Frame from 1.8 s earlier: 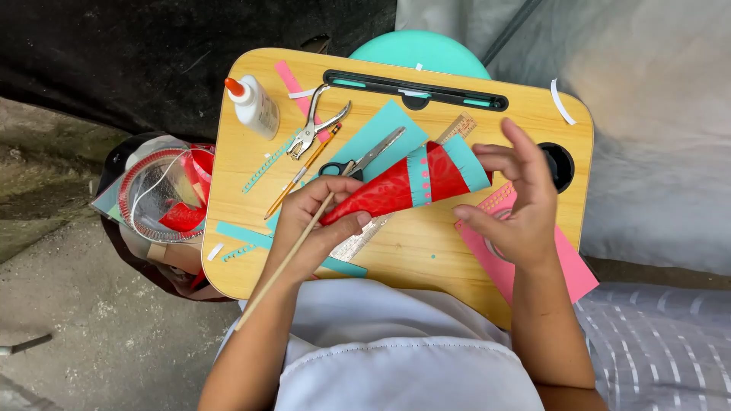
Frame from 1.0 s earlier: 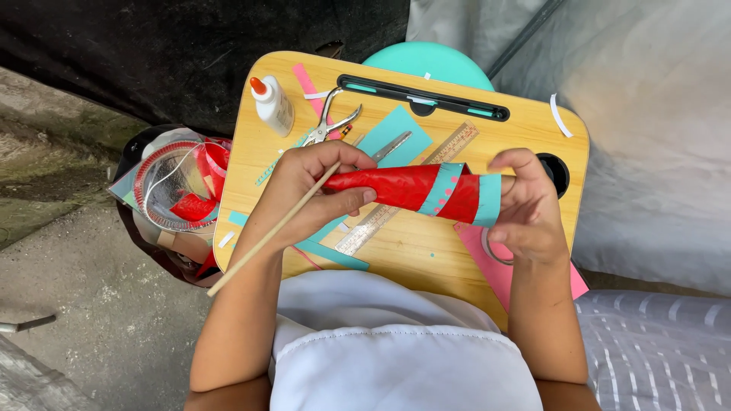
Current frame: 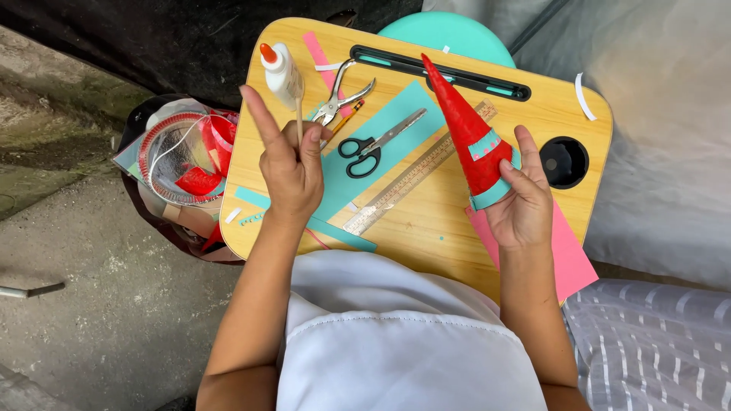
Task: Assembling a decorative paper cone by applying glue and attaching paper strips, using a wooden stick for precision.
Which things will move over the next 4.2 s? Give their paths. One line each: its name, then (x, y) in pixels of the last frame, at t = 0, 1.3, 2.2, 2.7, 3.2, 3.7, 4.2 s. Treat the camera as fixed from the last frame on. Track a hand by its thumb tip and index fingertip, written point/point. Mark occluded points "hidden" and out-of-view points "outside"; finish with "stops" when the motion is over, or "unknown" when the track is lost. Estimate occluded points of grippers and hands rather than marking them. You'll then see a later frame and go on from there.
red paper cone with teal strips: (472, 139) (453, 143) (454, 142) (456, 142) (455, 142) (459, 144) (461, 145)
thin wooden stick: (299, 128) (357, 208) (361, 201) (362, 202) (366, 205) (384, 219) (386, 216)
left hand: (311, 126)/(256, 89) (429, 200)/(418, 191) (421, 195)/(414, 186) (422, 196)/(414, 188) (415, 203)/(411, 193) (424, 210)/(423, 201) (423, 208)/(424, 200)
right hand: (502, 168)/(520, 135) (495, 180)/(502, 141) (494, 190)/(505, 144) (496, 191)/(507, 144) (494, 191)/(508, 145) (497, 194)/(523, 145) (499, 196)/(525, 146)

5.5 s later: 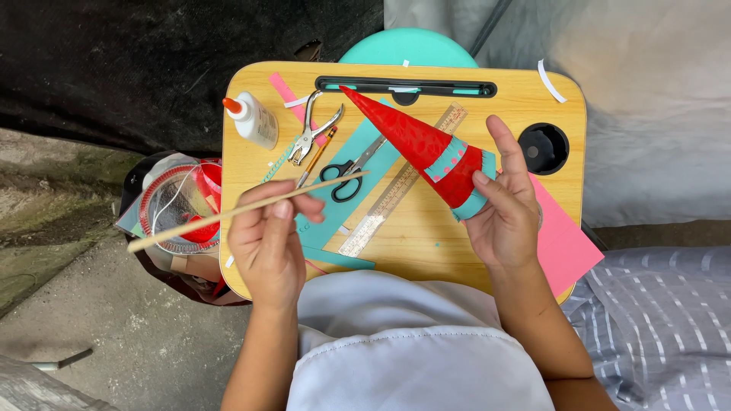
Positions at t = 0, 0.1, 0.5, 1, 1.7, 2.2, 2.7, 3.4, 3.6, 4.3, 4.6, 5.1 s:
red paper cone with teal strips: (429, 152) (430, 148) (431, 128) (415, 126) (413, 132) (414, 134) (407, 142) (412, 135) (411, 135) (412, 136) (410, 144) (416, 141)
thin wooden stick: (251, 208) (231, 217) (255, 205) (386, 200) (388, 197) (387, 198) (388, 196) (390, 198) (390, 198) (389, 199) (363, 196) (382, 207)
left hand: (281, 205)/(290, 184) (268, 212)/(269, 194) (242, 254)/(256, 216) (384, 208)/(387, 197) (386, 200)/(392, 191) (386, 199)/(391, 191) (380, 207)/(389, 196) (386, 203)/(394, 196) (387, 203)/(394, 195) (383, 211)/(391, 201) (362, 201)/(367, 188) (379, 210)/(384, 202)
right hand: (479, 176)/(495, 130) (478, 174)/(495, 127) (466, 154)/(496, 98) (451, 154)/(492, 90) (450, 162)/(488, 104) (450, 167)/(486, 111) (445, 164)/(492, 100) (448, 169)/(503, 104) (447, 169)/(502, 105) (446, 166)/(499, 102) (449, 167)/(485, 108) (450, 167)/(492, 109)

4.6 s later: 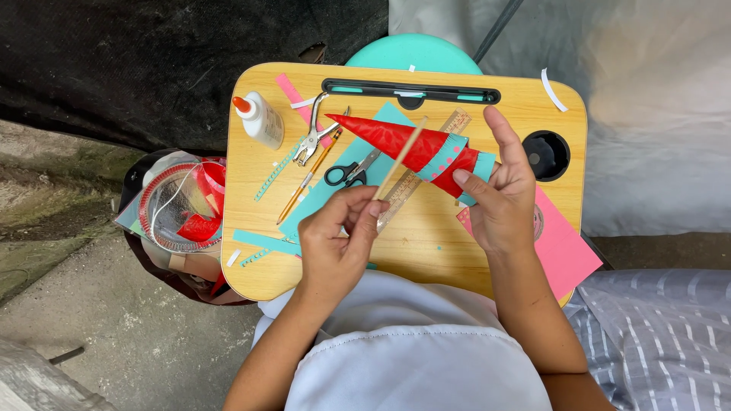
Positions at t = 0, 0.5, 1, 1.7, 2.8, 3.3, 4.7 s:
red paper cone with teal strips: (419, 150) (425, 146) (425, 147) (424, 149) (418, 188) (437, 163) (444, 182)
thin wooden stick: (375, 199) (392, 211) (393, 210) (381, 209) (360, 209) (385, 201) (355, 167)
left hand: (373, 204)/(378, 191) (388, 214)/(394, 206) (392, 213)/(397, 205) (382, 212)/(388, 204) (392, 227)/(391, 226) (419, 231)/(405, 216) (388, 149)/(394, 143)
right hand: (458, 173)/(494, 116) (458, 172)/(500, 118) (460, 174)/(500, 121) (464, 175)/(496, 124) (486, 162)/(521, 64) (408, 207)/(422, 161) (427, 202)/(424, 176)

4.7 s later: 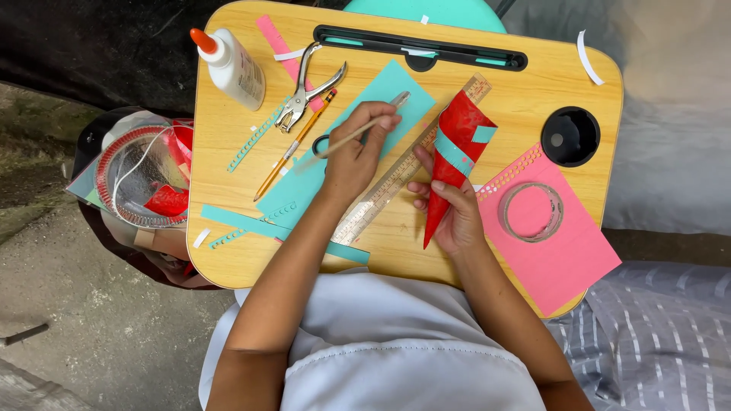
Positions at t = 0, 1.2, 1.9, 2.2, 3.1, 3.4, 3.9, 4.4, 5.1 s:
red paper cone with teal strips: (453, 162) (465, 171) (464, 169) (464, 168) (461, 170) (462, 170) (459, 178) (461, 189) (459, 191)
thin wooden stick: (348, 138) (391, 86) (381, 71) (357, 55) (370, 130) (359, 125) (352, 199) (347, 241) (347, 243)
teal paper sheet: (340, 148) (340, 148) (356, 142) (351, 142) (342, 147) stops
left hand: (391, 117)/(398, 110) (377, 89)/(391, 64) (383, 79)/(392, 55) (377, 44)/(364, 31) (407, 134)/(409, 131) (402, 124)/(404, 120) (422, 188)/(416, 180) (418, 211)/(413, 211) (418, 213)/(415, 214)
right hand: (433, 185)/(430, 154) (439, 193)/(442, 161) (437, 193)/(440, 161) (436, 194)/(439, 161) (432, 197)/(438, 170) (432, 196)/(438, 173) (425, 210)/(435, 189) (425, 236)/(429, 210) (420, 238)/(429, 210)

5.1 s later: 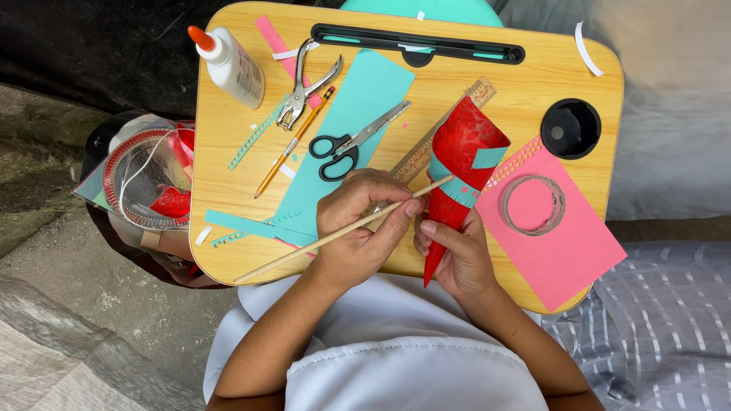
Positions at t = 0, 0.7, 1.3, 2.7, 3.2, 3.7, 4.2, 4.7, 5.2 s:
red paper cone with teal strips: (459, 180) (460, 181) (460, 180) (514, 155) (476, 159) (470, 156) (484, 157) (469, 158) (443, 172)
thin wooden stick: (345, 229) (348, 232) (349, 233) (258, 135) (360, 169) (355, 176) stops
white glue bottle with orange cap: (232, 69) (232, 69) (232, 69) (232, 69) (232, 69) (232, 69) (257, 66) (178, 98) (259, 127)
left hand: (415, 199)/(412, 200) (417, 200)/(414, 199) (417, 201)/(414, 202) (310, 143)/(329, 180) (362, 197)/(342, 204) (197, 81)/(277, 76) (234, 63)/(259, 56) (237, 107)/(203, 89) (302, 141)/(286, 128)
right hand: (421, 229)/(429, 201) (421, 230)/(431, 199) (420, 229)/(433, 204) (479, 208)/(474, 153) (456, 193)/(450, 155) (465, 202)/(440, 153) (470, 201)/(454, 157) (443, 203)/(442, 158) (419, 213)/(429, 185)

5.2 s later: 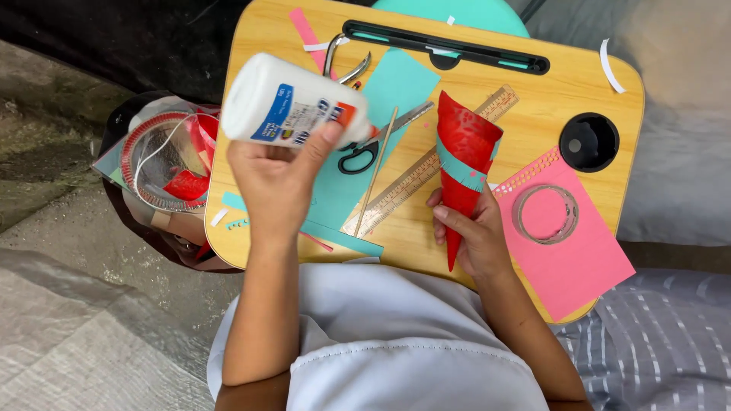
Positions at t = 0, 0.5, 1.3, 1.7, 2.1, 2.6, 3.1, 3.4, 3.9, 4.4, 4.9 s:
red paper cone with teal strips: (464, 171) (451, 184) (450, 186) (450, 186) (450, 186) (448, 185) (448, 186) (448, 186) (452, 180) (470, 173) (481, 168)
white glue bottle with orange cap: (297, 108) (362, 126) (370, 128) (371, 128) (360, 121) (357, 117) (361, 121) (362, 123) (324, 87) (286, 47) (278, 46)
left hand: (338, 126)/(322, 112) (399, 154)/(384, 137) (402, 152)/(391, 142) (404, 154)/(394, 141) (384, 143)/(368, 122) (388, 134)/(366, 114) (394, 144)/(371, 118) (395, 149)/(372, 120) (293, 76)/(322, 68) (266, 44)/(293, 35) (253, 62)/(301, 53)
right hand: (437, 209)/(448, 183) (427, 214)/(434, 192) (423, 216)/(436, 195) (423, 216)/(436, 195) (424, 220)/(435, 197) (430, 223)/(432, 201) (429, 224)/(432, 201) (428, 225)/(433, 201) (433, 214)/(434, 198) (446, 204)/(445, 197) (456, 197)/(458, 170)

